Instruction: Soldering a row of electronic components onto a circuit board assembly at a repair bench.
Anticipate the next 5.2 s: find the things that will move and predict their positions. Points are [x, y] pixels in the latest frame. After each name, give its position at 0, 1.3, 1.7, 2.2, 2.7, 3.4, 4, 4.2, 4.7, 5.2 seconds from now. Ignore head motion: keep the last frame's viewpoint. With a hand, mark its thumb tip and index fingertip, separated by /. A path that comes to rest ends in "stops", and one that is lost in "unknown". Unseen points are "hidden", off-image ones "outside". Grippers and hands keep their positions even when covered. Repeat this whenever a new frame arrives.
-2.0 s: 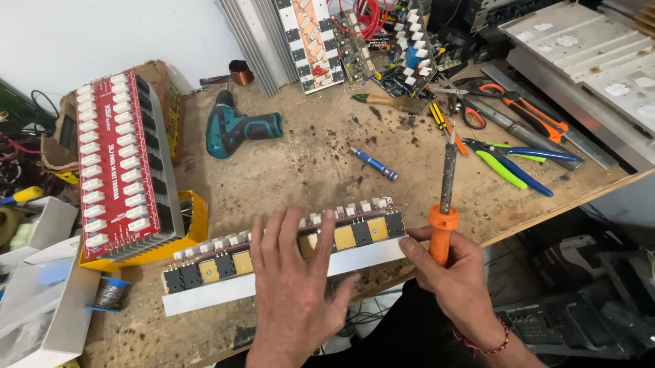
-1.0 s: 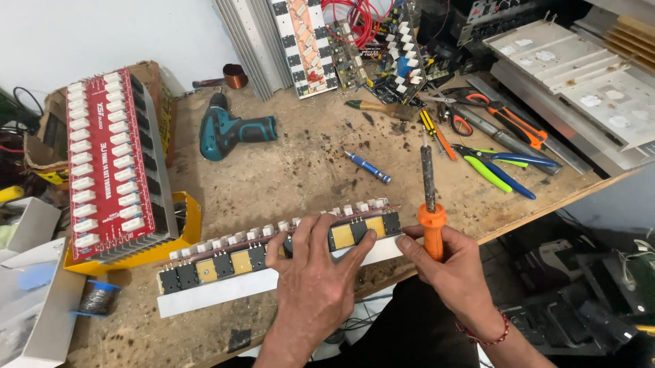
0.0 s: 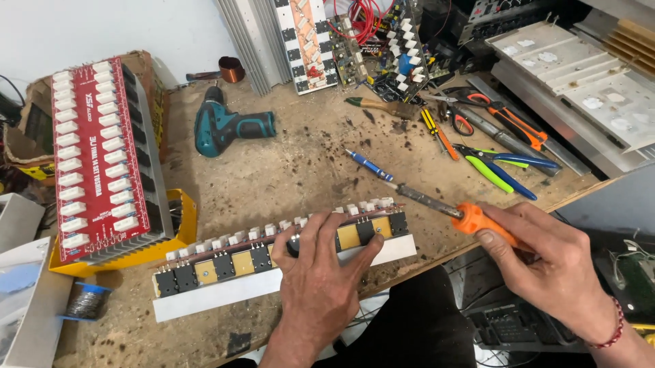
orange-handled soldering iron: [466, 217] [450, 219] [451, 222] [450, 224] [456, 222] [455, 223] [455, 223] [455, 224] stops
right hand: [485, 235]/[481, 208] [466, 224]/[475, 209] [477, 223]/[476, 211] [477, 223]/[477, 212] [477, 229]/[484, 215] [480, 225]/[484, 214] [483, 227]/[485, 213] [486, 225]/[486, 214] [487, 234]/[492, 216] [483, 228]/[490, 214]

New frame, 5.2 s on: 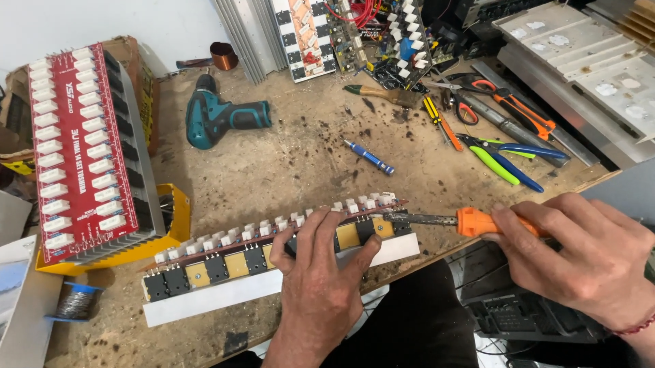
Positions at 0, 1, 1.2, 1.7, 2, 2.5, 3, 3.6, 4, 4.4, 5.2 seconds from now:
orange-handled soldering iron: [466, 222] [467, 221] [467, 222] [469, 222] [479, 218] [419, 187] [429, 193] [455, 189] [455, 193] [450, 195] [442, 192]
long circuit board assembly with black transistors on aluminium heatsink: [279, 261] [278, 260] [278, 261] [280, 261] [282, 260] [284, 263] [279, 258] [293, 258] [298, 264] [295, 260] [291, 260]
left hand: [352, 258]/[377, 240] [340, 264]/[374, 239] [339, 263]/[374, 239] [341, 254]/[379, 234] [345, 248]/[382, 232] [350, 265]/[356, 229] [219, 315]/[121, 253] [218, 326]/[150, 265] [394, 283]/[394, 236] [360, 285]/[393, 232] [348, 249]/[390, 228]
right hand: [490, 228]/[498, 212] [500, 221]/[501, 213] [496, 223]/[501, 213] [499, 226]/[502, 211] [499, 228]/[512, 210] [393, 225]/[398, 212] [396, 224]/[403, 230] [413, 213]/[413, 204] [414, 216]/[413, 200] [413, 217]/[411, 210] [410, 217]/[411, 207]

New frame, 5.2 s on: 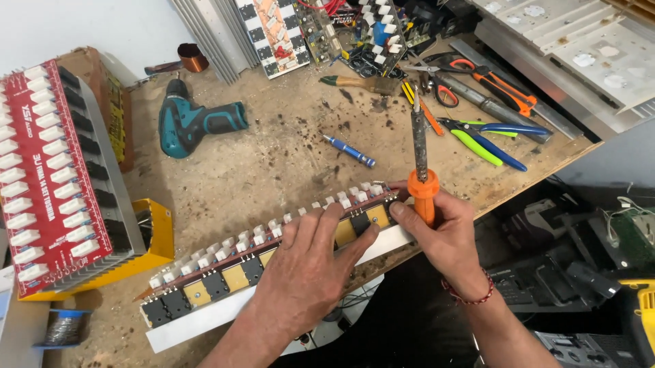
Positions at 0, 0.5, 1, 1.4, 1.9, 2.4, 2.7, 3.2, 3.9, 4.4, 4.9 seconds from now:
orange-handled soldering iron: [423, 181] [428, 181] [438, 188] [456, 195] [458, 194] [454, 186] [450, 184] [471, 173] [460, 214] [449, 210] [450, 207]
left hand: [332, 247]/[372, 223] [359, 260]/[354, 221] [360, 266]/[339, 237] [354, 266]/[343, 237] [361, 263]/[351, 234] [355, 256]/[380, 229] [347, 254]/[377, 229] [335, 253]/[372, 225] [335, 253]/[373, 222] [338, 251]/[373, 222] [342, 247]/[371, 222]
right hand: [393, 210]/[393, 198] [395, 204]/[395, 204] [399, 202]/[396, 195] [403, 198]/[401, 194] [402, 201]/[402, 192] [400, 198]/[398, 190] [399, 197]/[398, 190] [438, 198]/[440, 184] [486, 220]/[476, 196] [475, 217]/[466, 193] [477, 213]/[464, 189]

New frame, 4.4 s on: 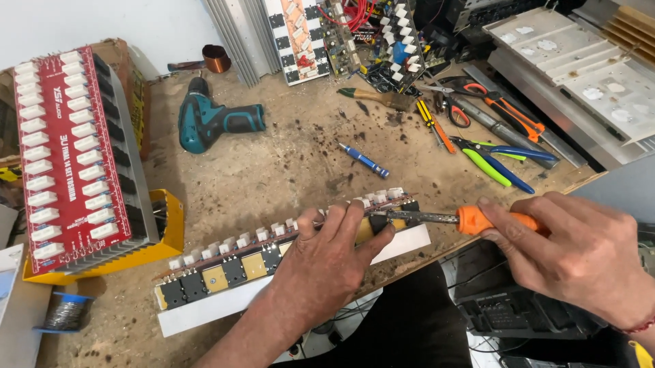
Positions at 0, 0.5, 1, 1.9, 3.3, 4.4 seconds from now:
orange-handled soldering iron: [467, 220] [468, 217] [469, 215] [469, 213] [475, 213] [481, 216]
right hand: [491, 228]/[484, 204] [494, 225]/[484, 200] [507, 221]/[487, 198] [502, 212]/[488, 196] [497, 218]/[495, 197] [503, 219]/[506, 203]

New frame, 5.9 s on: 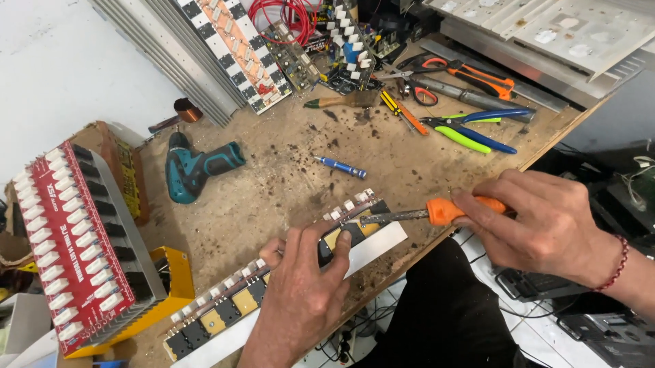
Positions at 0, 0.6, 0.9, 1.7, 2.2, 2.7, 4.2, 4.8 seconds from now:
orange-handled soldering iron: [436, 212] [432, 210] [430, 210] [461, 191] [441, 210] [440, 206] [437, 185] [417, 201]
right hand: [462, 213]/[460, 200] [458, 213]/[453, 197] [458, 213]/[450, 197] [480, 199]/[485, 183] [458, 217]/[457, 197] [459, 210]/[461, 190] [426, 223]/[425, 203] [392, 245]/[395, 228]

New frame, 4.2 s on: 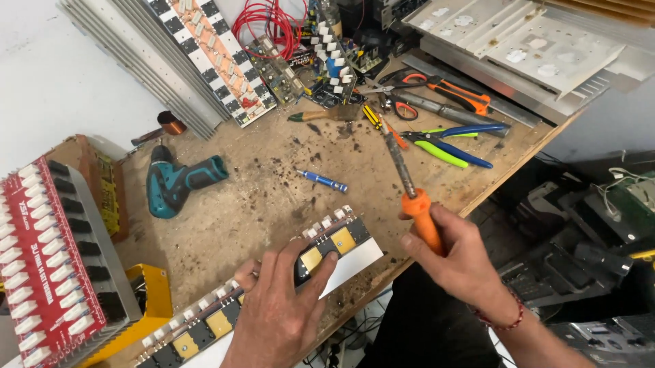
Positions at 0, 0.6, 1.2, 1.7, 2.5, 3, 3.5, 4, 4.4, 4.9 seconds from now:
orange-handled soldering iron: [414, 200] [395, 217] [402, 221] [404, 225] [406, 234] [411, 230] [417, 240] [411, 217] stops
long circuit board assembly with black transistors on aluminium heatsink: [256, 307] [257, 309] [260, 308] [254, 305] [262, 304] [260, 304] [264, 312] [268, 304] stops
left hand: [314, 299]/[327, 255] [313, 293]/[313, 247] [301, 319]/[267, 273] unknown
right hand: [404, 238]/[403, 218] [370, 260]/[374, 243] [368, 251]/[371, 239] [365, 250]/[369, 213] [367, 254]/[355, 206] [368, 253]/[358, 214] [368, 261]/[355, 216] [376, 236]/[361, 201] stops

